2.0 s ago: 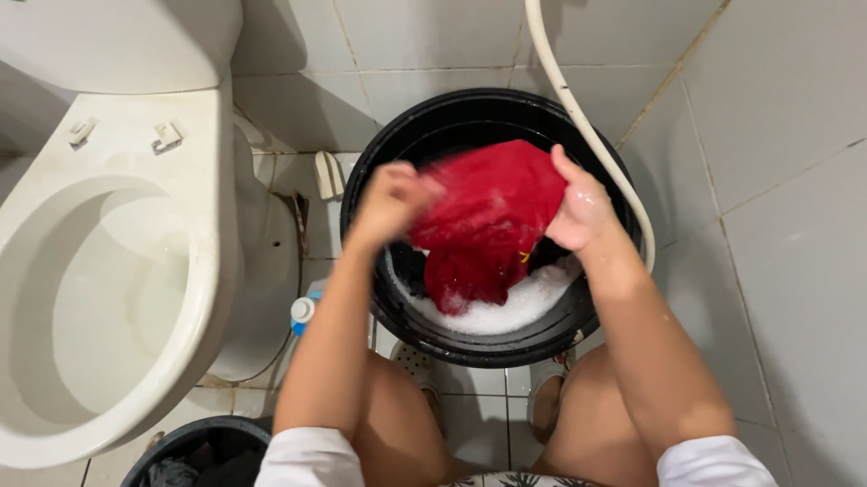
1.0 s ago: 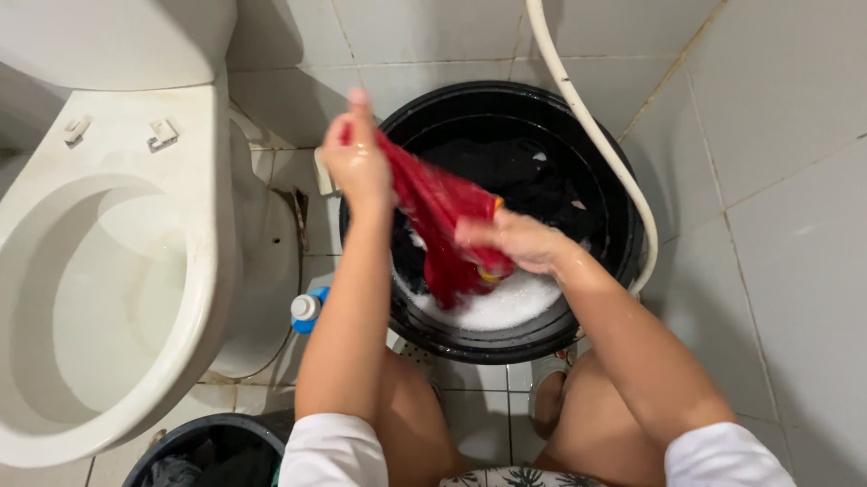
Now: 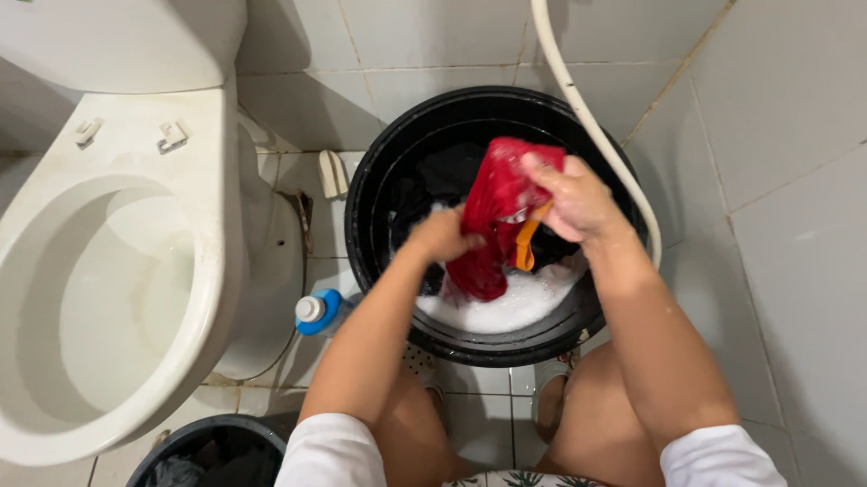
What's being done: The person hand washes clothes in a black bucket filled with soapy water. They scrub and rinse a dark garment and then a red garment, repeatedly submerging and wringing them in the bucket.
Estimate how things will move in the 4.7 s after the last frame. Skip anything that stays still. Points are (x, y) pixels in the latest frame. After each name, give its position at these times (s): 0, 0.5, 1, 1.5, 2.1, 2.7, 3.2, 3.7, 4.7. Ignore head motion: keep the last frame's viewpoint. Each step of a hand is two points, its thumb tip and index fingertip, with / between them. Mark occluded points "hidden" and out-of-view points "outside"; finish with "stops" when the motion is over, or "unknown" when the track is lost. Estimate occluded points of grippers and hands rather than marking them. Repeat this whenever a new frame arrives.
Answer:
red garment with orange waistband: (499, 214) (509, 242) (494, 219) (485, 231) (512, 207) (475, 239) (489, 215) (503, 219) (492, 218)
left hand: (481, 246)/(469, 212) (475, 221)/(478, 209) (449, 187)/(455, 191) (468, 202)/(465, 201) (487, 207)/(501, 211) (529, 197)/(519, 202) (455, 176)/(446, 190) (486, 231)/(495, 227) (472, 227)/(463, 215)
right hand: (533, 158)/(512, 159) (516, 202)/(534, 211) (519, 244)/(504, 206) (526, 156)/(505, 157) (585, 131)/(529, 135) (502, 185)/(485, 189) (509, 175)/(490, 178) (518, 185)/(507, 178) (540, 147)/(500, 160)

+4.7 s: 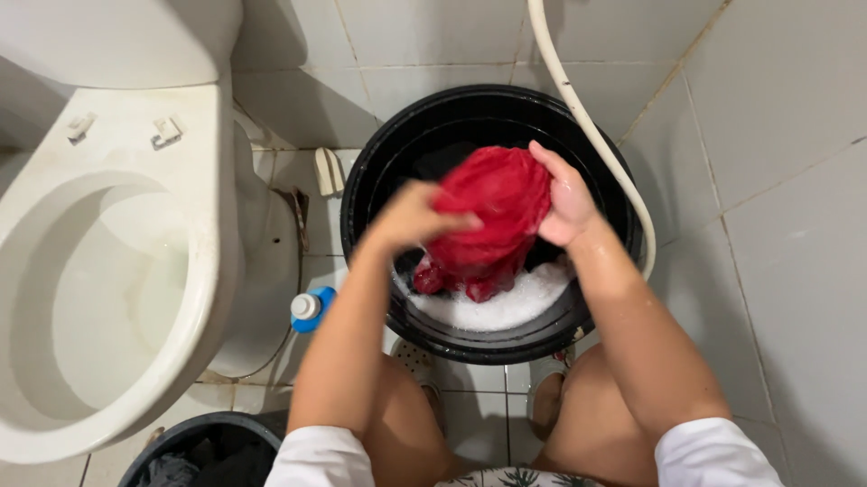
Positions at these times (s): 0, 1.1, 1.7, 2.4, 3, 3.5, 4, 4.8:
red garment with orange waistband: (488, 216) (489, 234) (477, 225) (514, 264) (491, 290) (476, 296) (503, 268) (511, 290)
left hand: (467, 226)/(459, 213) (458, 275)/(435, 225) (463, 157)/(477, 112) (402, 226)/(444, 228) (489, 328)/(477, 284) (488, 313)/(484, 288) (464, 242)/(478, 221) (497, 284)/(485, 261)
right hand: (535, 146)/(496, 159) (534, 193)/(511, 183) (532, 193)/(544, 186) (651, 214)/(601, 202) (506, 328)/(510, 280) (509, 325)/(512, 305) (545, 264)/(522, 234) (552, 291)/(545, 263)

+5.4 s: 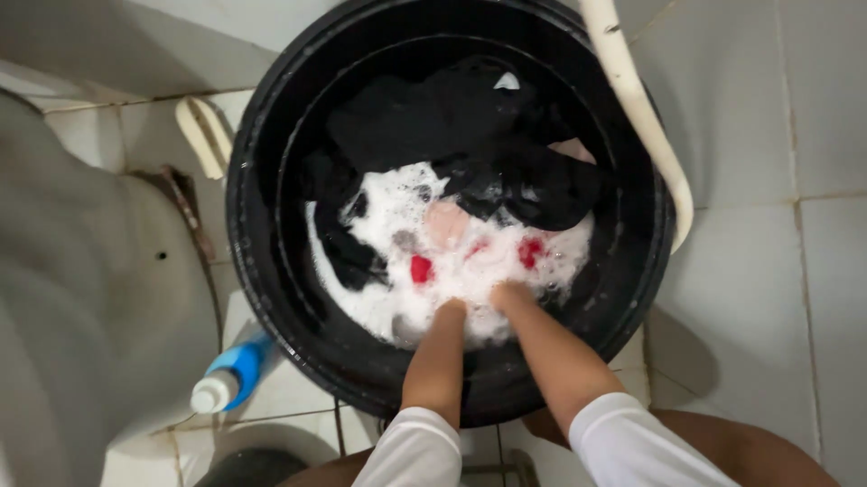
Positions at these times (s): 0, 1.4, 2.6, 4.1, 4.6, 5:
red garment with orange waistband: (474, 257) (508, 261) (549, 326) (500, 299) (456, 281) (495, 222)
left hand: (473, 289)/(471, 270) (436, 127)/(456, 116) (548, 213)/(532, 203) (536, 163)/(512, 200) (443, 138)/(423, 97) (441, 271)/(443, 226)
right hand: (484, 310)/(497, 289) (592, 149)/(465, 193) (536, 172)/(486, 184) (528, 182)/(501, 179) (455, 318)/(451, 309) (579, 186)/(512, 183)

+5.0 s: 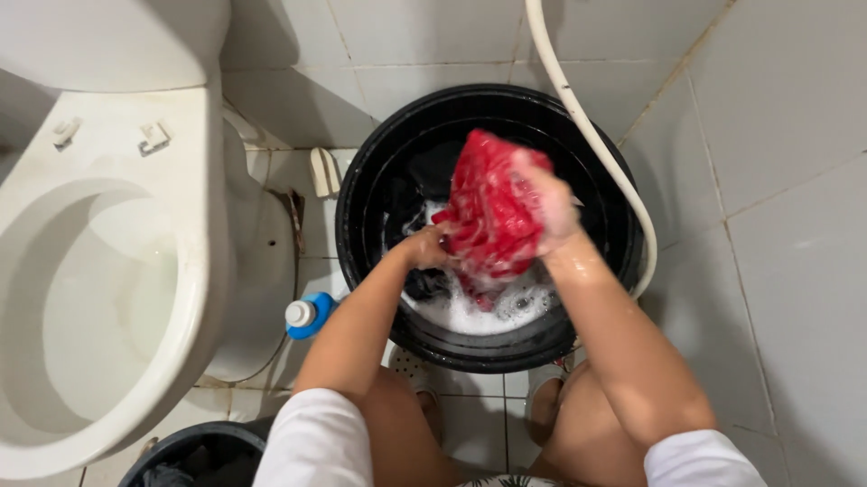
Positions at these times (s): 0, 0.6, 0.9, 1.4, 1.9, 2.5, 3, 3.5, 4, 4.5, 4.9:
red garment with orange waistband: (490, 210) (507, 245) (507, 237) (491, 220) (487, 253) (462, 230) (519, 206) (499, 225) (496, 219) (487, 201) (491, 244)
left hand: (455, 261)/(460, 233) (521, 183)/(512, 168) (542, 230)/(529, 229) (453, 208)/(444, 190) (505, 190)/(498, 182) (448, 161)/(428, 120) (437, 215)/(443, 209) (539, 188)/(546, 173) (458, 176)/(476, 165) (384, 135)/(426, 118) (511, 171)/(500, 175)
right hand: (521, 160)/(490, 159) (509, 182)/(479, 190) (518, 186)/(504, 195) (559, 128)/(534, 136) (507, 182)/(480, 197) (459, 241)/(445, 226) (592, 133)/(561, 123) (518, 177)/(483, 178) (522, 170)/(507, 164) (549, 147)/(510, 154) (518, 187)/(500, 194)

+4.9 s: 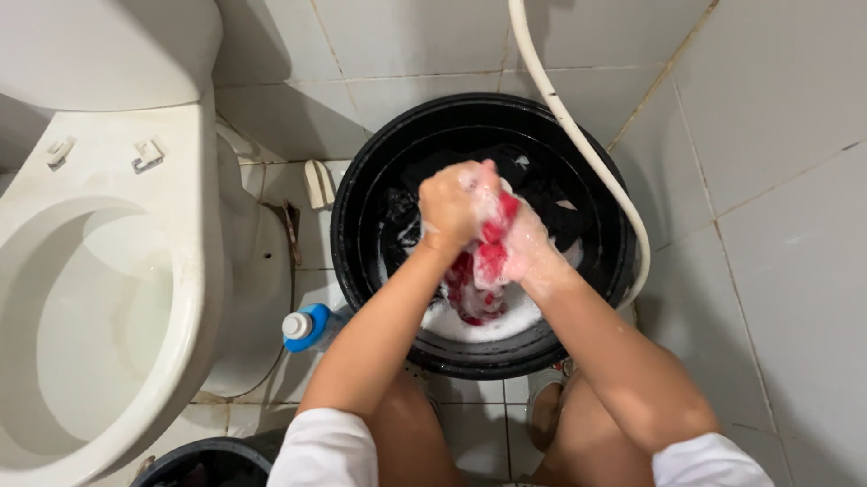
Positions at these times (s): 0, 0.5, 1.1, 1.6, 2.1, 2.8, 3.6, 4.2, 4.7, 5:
red garment with orange waistband: (485, 250) (488, 216) (493, 223) (482, 239) (484, 213) (486, 238) (521, 199) (505, 233) (492, 214) (511, 200)
left hand: (503, 177)/(492, 182) (440, 174)/(441, 162) (512, 205)/(510, 182) (486, 165)/(479, 168) (469, 250)/(478, 196) (498, 178)/(489, 181) (433, 234)/(427, 225) (506, 184)/(493, 174) (425, 174)/(413, 140) (488, 261)/(476, 240)
right hand: (510, 192)/(493, 200) (531, 169)/(497, 168) (507, 182)/(476, 184) (486, 208)/(476, 207) (518, 158)/(491, 166) (523, 185)/(491, 189) (611, 157)/(584, 128) (504, 191)/(477, 195) (552, 151)/(518, 164) (555, 169)/(531, 127)

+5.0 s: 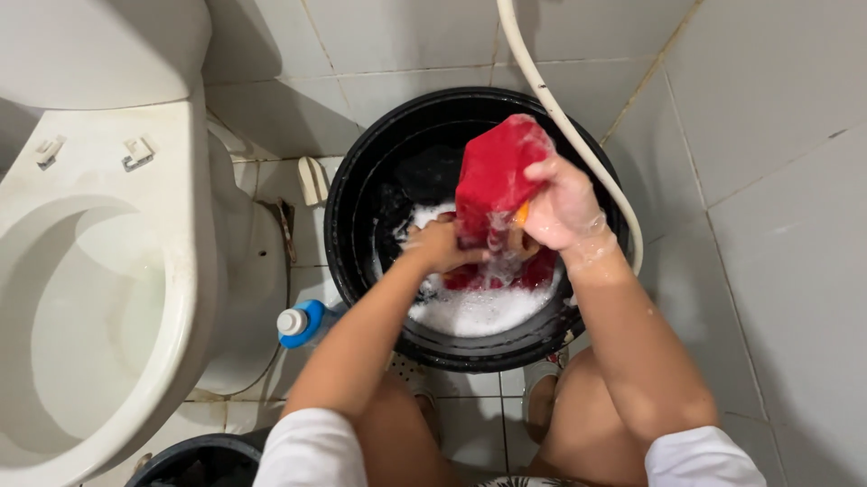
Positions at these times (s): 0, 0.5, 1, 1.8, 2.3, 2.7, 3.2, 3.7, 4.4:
red garment with orange waistband: (499, 196) (483, 200) (486, 218) (493, 193) (472, 227) (492, 241) (454, 223) (469, 203) (477, 231)
left hand: (479, 258)/(467, 237) (430, 146)/(424, 123) (527, 200)/(506, 207) (456, 282)/(448, 258) (503, 186)/(495, 160) (524, 209)/(513, 200) (462, 223)/(440, 168) (394, 189)/(392, 166) (493, 210)/(493, 188)
right hand: (538, 164)/(514, 122) (534, 144)/(490, 154) (490, 168)/(465, 182) (518, 141)/(488, 138) (509, 166)/(459, 182) (500, 184)/(473, 191) (473, 190)/(465, 164) (554, 131)/(530, 129) (501, 177)/(468, 178)

